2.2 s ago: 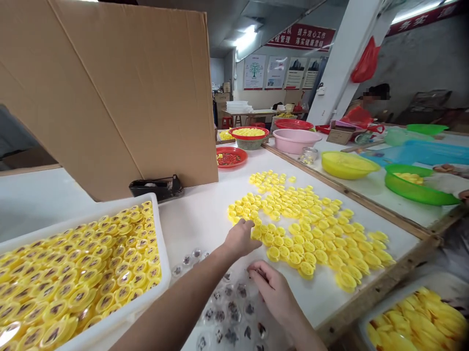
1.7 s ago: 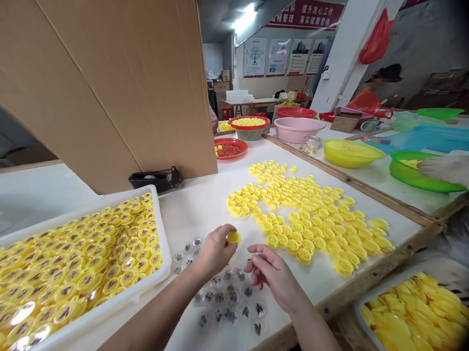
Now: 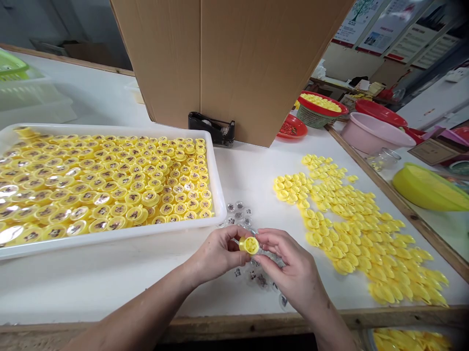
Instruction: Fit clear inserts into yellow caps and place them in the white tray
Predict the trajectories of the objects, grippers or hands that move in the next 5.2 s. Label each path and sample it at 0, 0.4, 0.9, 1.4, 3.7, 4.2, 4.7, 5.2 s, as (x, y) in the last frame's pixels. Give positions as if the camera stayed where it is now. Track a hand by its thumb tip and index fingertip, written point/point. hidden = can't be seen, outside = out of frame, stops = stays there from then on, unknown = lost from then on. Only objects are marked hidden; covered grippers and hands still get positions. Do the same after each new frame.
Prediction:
yellow plastic cap: (250, 246) (250, 249) (255, 256) (254, 255) (168, 204) (154, 217) hidden hidden
clear round insert with picture: (257, 250) (254, 249) (257, 257) (258, 255) (168, 204) (154, 217) hidden hidden
left hand: (258, 258)/(254, 243) (261, 264)/(261, 251) (261, 267)/(261, 256) (253, 266)/(265, 256) (172, 213)/(186, 206) (138, 220)/(164, 220) (140, 218)/(155, 224) (208, 247)/(211, 249)
right hand: (261, 254)/(257, 241) (255, 256)/(253, 245) (262, 263)/(256, 253) (264, 260)/(254, 246) (265, 243)/(259, 230) unknown

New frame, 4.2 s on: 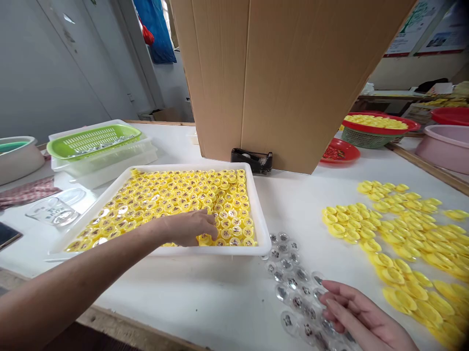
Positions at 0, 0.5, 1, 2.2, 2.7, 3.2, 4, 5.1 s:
yellow plastic cap: hidden hidden hidden (397, 300) (380, 297) (315, 301) (325, 313) (332, 320)
clear round insert with picture: hidden hidden hidden outside outside (381, 346) (336, 310) (339, 323)
left hand: (195, 241)/(214, 244) (196, 239)/(206, 246) (258, 277)/(259, 280) (392, 307)/(402, 299) (378, 307)/(386, 299) (319, 316)/(315, 299) (342, 335)/(336, 314) (330, 329)/(339, 322)

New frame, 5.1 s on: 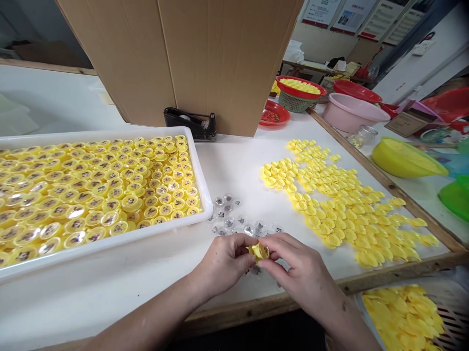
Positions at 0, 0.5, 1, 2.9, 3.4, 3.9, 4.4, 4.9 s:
yellow plastic cap: (259, 252) (258, 253) (256, 254) (144, 209) hidden hidden hidden hidden
yellow plastic cap: hidden hidden hidden hidden hidden (334, 241) (324, 251) (246, 249)
left hand: (258, 259)/(265, 250) (255, 262)/(262, 257) (261, 265)/(260, 252) (142, 217)/(152, 208) (135, 221)/(145, 214) (236, 255)/(240, 241) (255, 257)/(256, 253) (248, 240)/(253, 242)
right hand: (265, 256)/(255, 243) (266, 258)/(257, 255) (262, 258)/(254, 255) unknown

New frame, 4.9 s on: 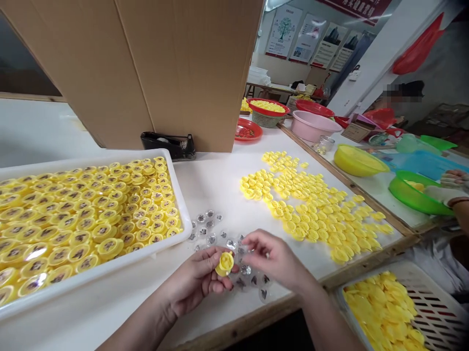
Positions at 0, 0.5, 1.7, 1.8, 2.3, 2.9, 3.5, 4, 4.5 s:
yellow plastic cap: (225, 263) (221, 249) (222, 255) (222, 255) (223, 254) (225, 254) (224, 255) (221, 254) (228, 255)
clear round insert with picture: hidden (261, 241) (228, 256) stops
left hand: (226, 253)/(232, 255) (217, 247)/(223, 238) (224, 253)/(226, 243) (224, 253)/(226, 244) (225, 255)/(226, 245) (224, 256)/(226, 244) (225, 258)/(227, 246) (228, 260)/(229, 243) (231, 267)/(232, 252)
right hand: (248, 253)/(246, 246) (262, 245)/(261, 238) (233, 261)/(220, 251) (231, 261)/(221, 251) (232, 262)/(223, 249) (233, 260)/(227, 250) (234, 258)/(223, 251) (232, 258)/(221, 250) (233, 262)/(230, 255)

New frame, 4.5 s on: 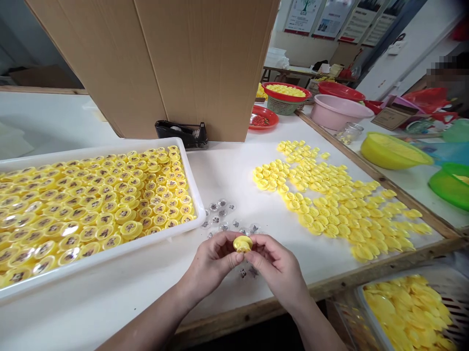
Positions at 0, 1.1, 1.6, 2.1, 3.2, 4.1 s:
yellow plastic cap: (243, 244) (140, 218) hidden hidden hidden hidden
yellow plastic cap: hidden hidden hidden hidden (315, 221) (269, 246)
left hand: (246, 256)/(247, 241) (140, 224)/(151, 214) (148, 229)/(152, 234) (137, 229)/(140, 239) (307, 226)/(319, 220) (276, 255)/(265, 235)

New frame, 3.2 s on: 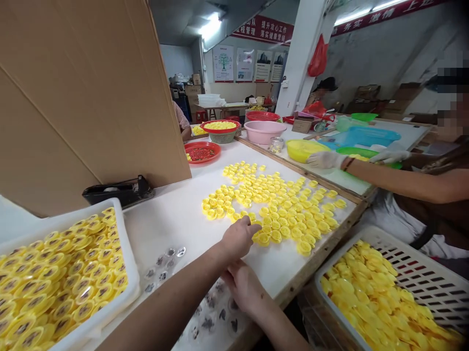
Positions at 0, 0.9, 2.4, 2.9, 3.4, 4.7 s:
yellow plastic cap: (256, 235) (201, 287) (188, 309) (191, 301) (188, 297) (184, 311)
clear round insert with picture: hidden (218, 271) (193, 307) (196, 298) (194, 295) (187, 310)
left hand: (250, 243)/(259, 232) (205, 295)/(201, 275) (185, 309)/(196, 298) (188, 288)/(198, 287) (184, 288)/(196, 284) (180, 295)/(193, 297)
right hand: (225, 270)/(217, 267) (220, 264)/(220, 268) (190, 338)/(189, 306) (197, 310)/(185, 297) (204, 299)/(185, 292) (192, 310)/(178, 317)

